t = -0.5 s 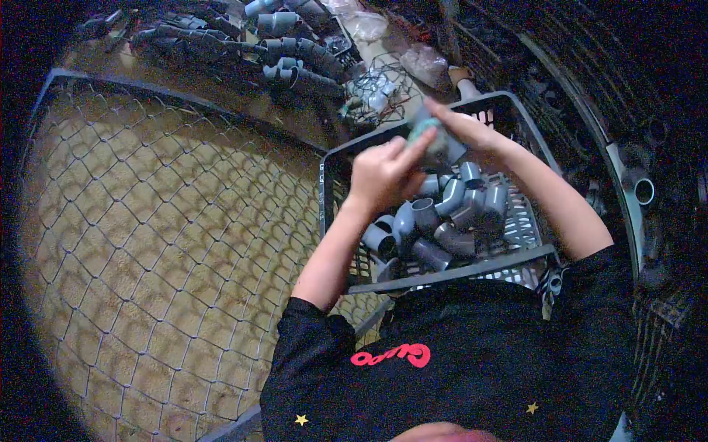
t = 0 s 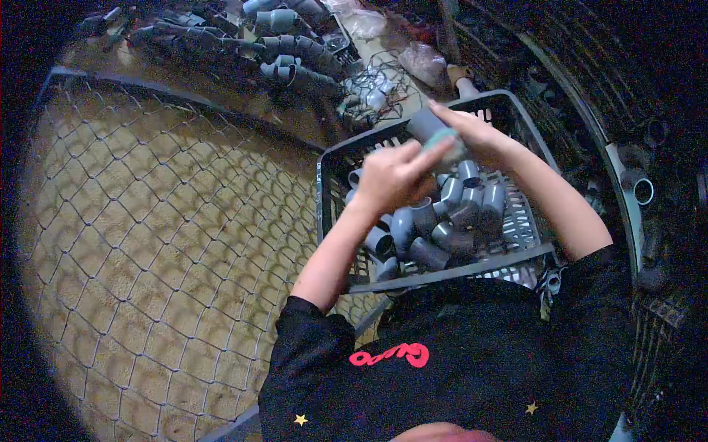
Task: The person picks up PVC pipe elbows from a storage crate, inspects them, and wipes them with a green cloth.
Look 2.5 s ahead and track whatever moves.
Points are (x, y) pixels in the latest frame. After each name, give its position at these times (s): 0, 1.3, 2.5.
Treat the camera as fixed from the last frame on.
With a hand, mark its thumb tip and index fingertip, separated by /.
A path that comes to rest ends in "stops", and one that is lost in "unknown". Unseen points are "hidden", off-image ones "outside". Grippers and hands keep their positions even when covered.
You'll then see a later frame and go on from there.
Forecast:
gray PVC pipe elbow: (436, 133) (437, 137) (581, 94)
right hand: (428, 102)/(420, 130) (425, 108)/(421, 137) (575, 112)/(569, 67)

